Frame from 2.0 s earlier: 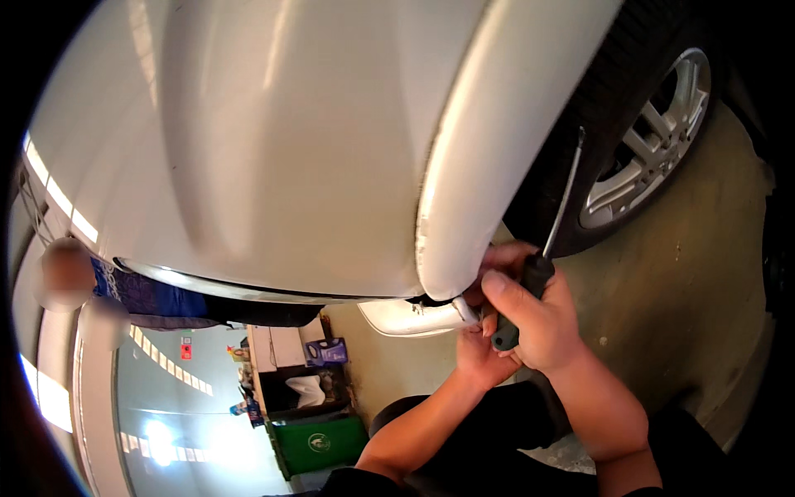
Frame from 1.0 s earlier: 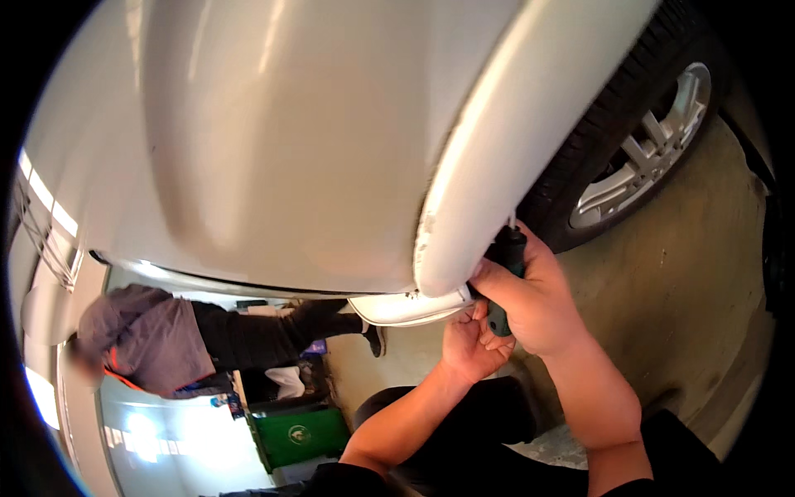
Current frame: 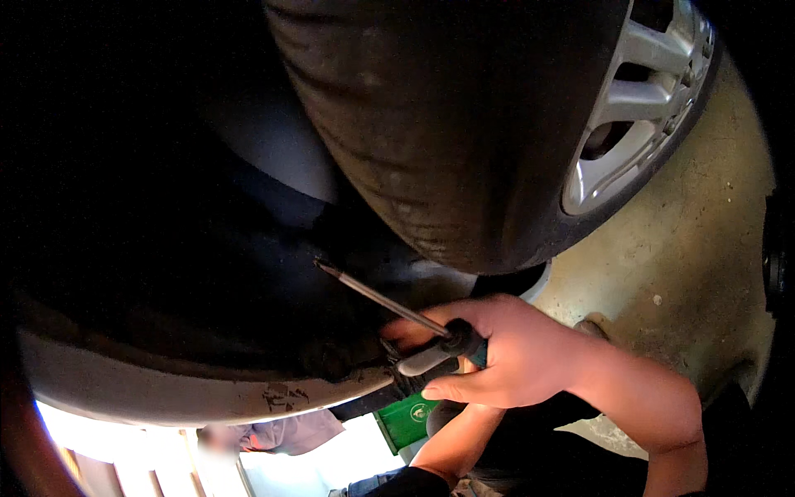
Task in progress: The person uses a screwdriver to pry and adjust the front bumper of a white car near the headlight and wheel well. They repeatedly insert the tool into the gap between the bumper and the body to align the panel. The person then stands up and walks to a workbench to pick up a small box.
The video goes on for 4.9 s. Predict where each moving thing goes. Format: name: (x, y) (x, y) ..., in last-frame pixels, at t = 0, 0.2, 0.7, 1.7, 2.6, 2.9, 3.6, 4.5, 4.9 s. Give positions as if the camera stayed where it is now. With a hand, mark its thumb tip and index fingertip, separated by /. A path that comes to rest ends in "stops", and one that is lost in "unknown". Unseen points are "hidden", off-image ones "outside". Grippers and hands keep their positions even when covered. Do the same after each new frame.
green-handled screwdriver: (445, 333) (437, 332) (437, 329) (532, 313) (512, 324) (519, 329) (519, 329) (520, 333) (514, 330)
left hand: (469, 346)/(497, 310) (460, 347)/(488, 306) (434, 358)/(463, 305) (401, 388)/(462, 374) (400, 386)/(462, 376) (397, 389)/(459, 377) (393, 386)/(451, 375) stops
right hand: (429, 385)/(401, 338) (420, 377)/(400, 329) (421, 379)/(407, 330) (558, 326)/(547, 292) (557, 313)/(549, 297) (567, 326)/(563, 310) (563, 322)/(560, 303) (567, 329)/(564, 318) (569, 322)/(563, 311)

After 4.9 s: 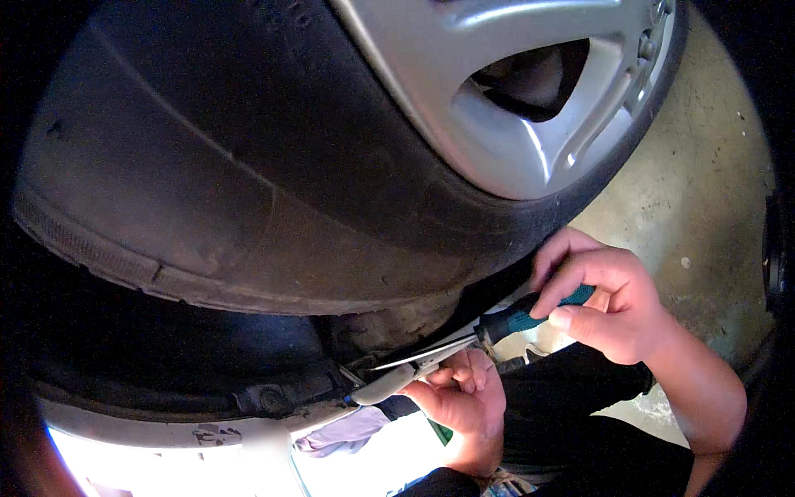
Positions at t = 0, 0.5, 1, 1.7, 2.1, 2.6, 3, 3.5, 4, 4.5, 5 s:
white front bumper: (411, 372) (414, 370) (420, 369) (414, 371) (409, 374) (400, 379) stops
left hand: (383, 392)/(438, 380) (384, 390)/(440, 382) (386, 392)/(436, 369) (391, 390)/(472, 346) (375, 396)/(425, 375) (374, 403)/(403, 385) (372, 404)/(401, 390) (373, 405)/(405, 389) (368, 403)/(402, 393) (376, 404)/(405, 389) (377, 399)/(405, 391)
right hand: (557, 319)/(544, 306) (566, 276)/(553, 248) (572, 272)/(559, 249) (573, 270)/(563, 242) (572, 264)/(561, 239) (565, 265)/(553, 243) (566, 266)/(552, 244) unknown

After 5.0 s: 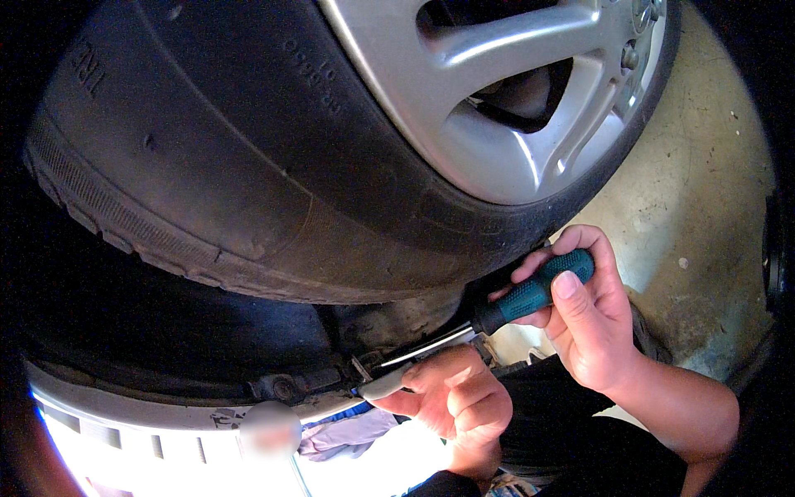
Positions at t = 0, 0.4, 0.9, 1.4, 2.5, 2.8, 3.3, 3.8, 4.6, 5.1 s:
green-handled screwdriver: (487, 318) (489, 316) (484, 318) (479, 320) (475, 323) (475, 321) (474, 321) (477, 323) (467, 312) (472, 312)
left hand: (380, 395)/(407, 386) (383, 397)/(412, 379) (381, 393)/(408, 381) (377, 392)/(406, 378) (365, 390)/(409, 386) stops

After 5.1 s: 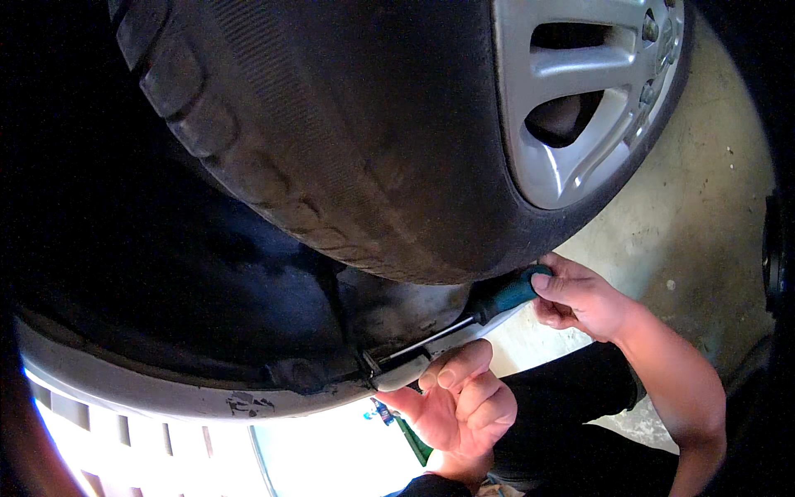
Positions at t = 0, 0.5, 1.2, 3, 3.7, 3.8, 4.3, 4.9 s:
green-handled screwdriver: (481, 314) (481, 315) (485, 313) (491, 311) (501, 301) (504, 300) (505, 299) (511, 283)
white front bumper: (422, 364) (424, 363) (427, 362) (445, 348) (454, 341) (454, 341) (456, 341) (470, 318)
left hand: (375, 385)/(428, 388) (374, 385)/(427, 388) (376, 383)/(430, 387) (385, 385)/(437, 380) (404, 379)/(454, 375) (403, 379)/(454, 374) (403, 378)/(454, 370) (420, 363)/(482, 357)
right hand: (536, 268)/(526, 282) (542, 260)/(529, 286) (547, 257)/(535, 284) (543, 262)/(534, 283) (550, 256)/(541, 274) (550, 253)/(544, 272) (550, 250)/(550, 277) (559, 235)/(549, 269)

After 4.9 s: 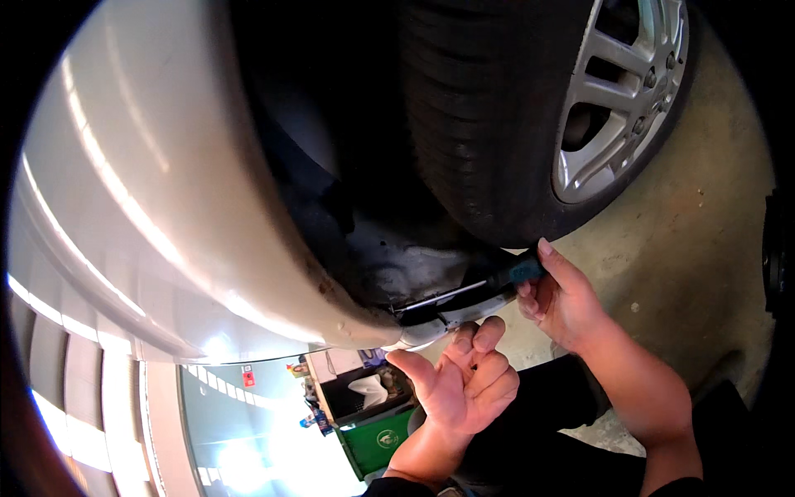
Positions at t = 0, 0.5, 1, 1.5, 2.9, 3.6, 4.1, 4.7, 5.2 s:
green-handled screwdriver: (492, 281) (507, 255) (544, 268) (558, 262) (496, 351) (487, 345) (469, 352) (507, 313) (519, 334)
white front bumper: (441, 326) (441, 326) (414, 312) (409, 311) (371, 316) (372, 311) (369, 315) (424, 301) (419, 326)
left hand: (386, 352)/(462, 348) (384, 362)/(448, 385) (392, 339)/(466, 346) (392, 334)/(469, 344) (495, 397)/(512, 396) (501, 398)/(519, 383) (502, 386)/(520, 367) (464, 318)/(476, 311) (429, 295)/(457, 280)
right hand: (547, 238)/(531, 272) (563, 233)/(542, 269) (604, 242)/(577, 261) (616, 242)/(588, 248) (460, 343)/(467, 304) (459, 342)/(480, 297) (438, 325)/(464, 301) (470, 327)/(482, 298) (486, 332)/(505, 316)

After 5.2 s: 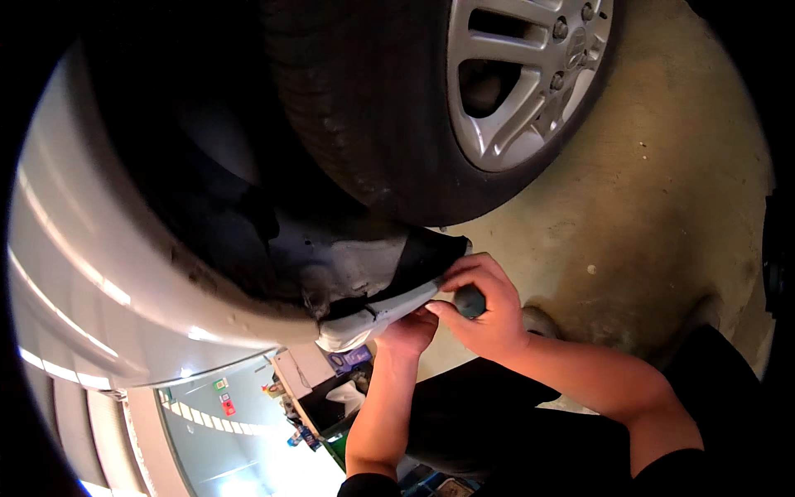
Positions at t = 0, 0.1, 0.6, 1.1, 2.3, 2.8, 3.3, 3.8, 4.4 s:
green-handled screwdriver: (468, 302) (476, 293) (468, 302) (465, 296) (457, 293) (429, 319) (430, 311) (431, 316) (427, 320)
white front bumper: (379, 317) (381, 320) (384, 354) (385, 352) (387, 326) (377, 344) (374, 343) (365, 355) (358, 357)
left hand: (381, 284)/(405, 266) (380, 283)/(403, 267) (412, 281)/(430, 265) (415, 277)/(435, 258) unknown
right hand: (437, 305)/(451, 287) (446, 299)/(463, 281) (439, 316)/(447, 281) (437, 313)/(453, 282) (434, 311)/(431, 268) (407, 336)/(404, 297) (400, 334)/(403, 294) (397, 333)/(419, 307) (395, 337)/(412, 307)

